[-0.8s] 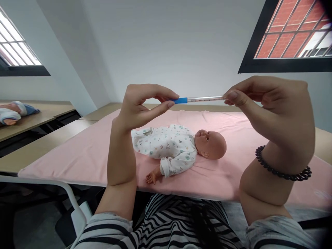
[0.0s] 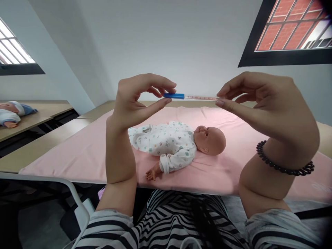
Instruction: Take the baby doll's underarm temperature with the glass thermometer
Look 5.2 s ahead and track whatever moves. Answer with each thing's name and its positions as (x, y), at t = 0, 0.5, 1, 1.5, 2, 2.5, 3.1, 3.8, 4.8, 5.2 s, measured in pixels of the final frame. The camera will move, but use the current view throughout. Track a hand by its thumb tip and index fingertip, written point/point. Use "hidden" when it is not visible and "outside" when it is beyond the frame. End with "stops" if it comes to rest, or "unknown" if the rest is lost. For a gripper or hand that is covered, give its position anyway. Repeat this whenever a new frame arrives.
glass thermometer with blue cap: (191, 97) (190, 98) (189, 100) (190, 102) (188, 103) (207, 97) (203, 98) (215, 83) (218, 76) (212, 86)
left hand: (172, 101)/(172, 89) (171, 103)/(170, 93) (170, 100)/(172, 94) (171, 105)/(172, 96) (170, 104)/(172, 93) (166, 94)/(166, 74) (163, 91)/(166, 82) (165, 97)/(167, 95) (161, 106)/(161, 107) (176, 123)/(176, 123)
right hand: (219, 103)/(219, 101) (219, 100)/(217, 102) (219, 100)/(216, 106) (216, 106)/(217, 105) (213, 103)/(213, 107) (221, 89)/(223, 89) (211, 92)/(214, 91) (216, 84)/(218, 86) (234, 78)/(239, 80) (217, 96)/(221, 95)

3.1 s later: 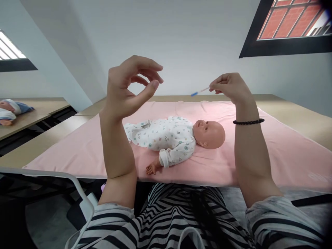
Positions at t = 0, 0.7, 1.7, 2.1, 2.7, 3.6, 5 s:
glass thermometer with blue cap: (201, 91) (213, 74) (216, 67) (211, 79) (197, 117) (197, 121) (197, 122)
left hand: (159, 84)/(161, 73) (162, 90)/(164, 89) (158, 100)/(159, 102) (175, 118)/(174, 118) (189, 129)/(186, 129) (187, 130)/(184, 129) (172, 128)/(171, 127)
right hand: (209, 84)/(213, 84) (214, 76)/(217, 78) (233, 69)/(238, 71) (216, 89)/(220, 88) (203, 117)/(206, 115) (202, 121)/(205, 120) (202, 121)/(205, 120)

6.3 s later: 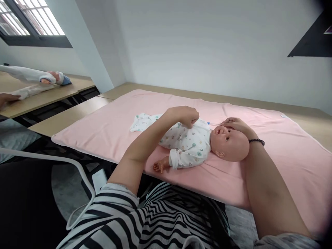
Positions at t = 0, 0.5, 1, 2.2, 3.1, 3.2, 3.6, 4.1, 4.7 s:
left hand: (187, 126)/(189, 124) (176, 128)/(176, 123) (178, 124)/(178, 120) (180, 130)/(180, 124) (176, 123)/(177, 119) (177, 124)/(179, 120) (174, 126)/(179, 127) (173, 127)/(177, 126) (172, 138)/(171, 139)
right hand: (221, 125)/(224, 126) (222, 125)/(224, 126) (221, 125)/(224, 126) (220, 125)/(224, 125) (222, 115)/(222, 116) (216, 120)/(215, 121) (209, 142)/(204, 134) (215, 142)/(209, 135) (221, 153)/(203, 145)

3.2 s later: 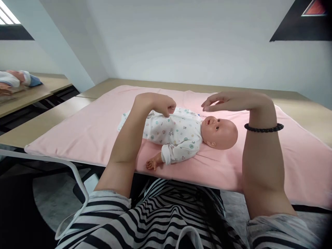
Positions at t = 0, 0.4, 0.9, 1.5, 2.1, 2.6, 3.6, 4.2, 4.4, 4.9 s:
glass thermometer with blue cap: (205, 116) hidden hidden hidden hidden hidden (207, 116) (206, 98) (198, 110) (201, 114)
doll's white patterned shirt: (176, 130) (177, 131) (177, 131) (176, 137) stops
left hand: (166, 119)/(168, 115) (163, 122)/(169, 123) (162, 123)/(166, 122) (160, 135)/(160, 136) (162, 124)/(166, 124) (166, 116)/(170, 105) (177, 116)/(180, 112) (177, 112)/(181, 107) (180, 113)/(183, 110) (180, 110)/(177, 109)
right hand: (205, 111)/(204, 112) (199, 134)/(194, 127) (205, 133)/(199, 127) (210, 145)/(193, 138) (194, 131)/(193, 129) (198, 117)/(196, 106) (216, 121)/(213, 120) (218, 98)/(221, 97) (210, 108)/(214, 105) (211, 114)/(213, 113)

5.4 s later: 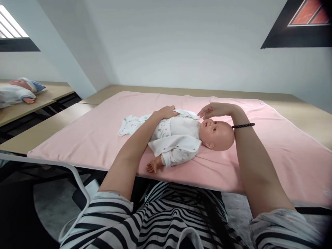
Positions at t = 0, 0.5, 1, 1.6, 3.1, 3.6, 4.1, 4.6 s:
right hand: (205, 120)/(200, 119) (205, 123)/(202, 123) (208, 125)/(198, 125) (206, 125)/(194, 121) (206, 122)/(197, 120) (205, 125)/(196, 125) unknown

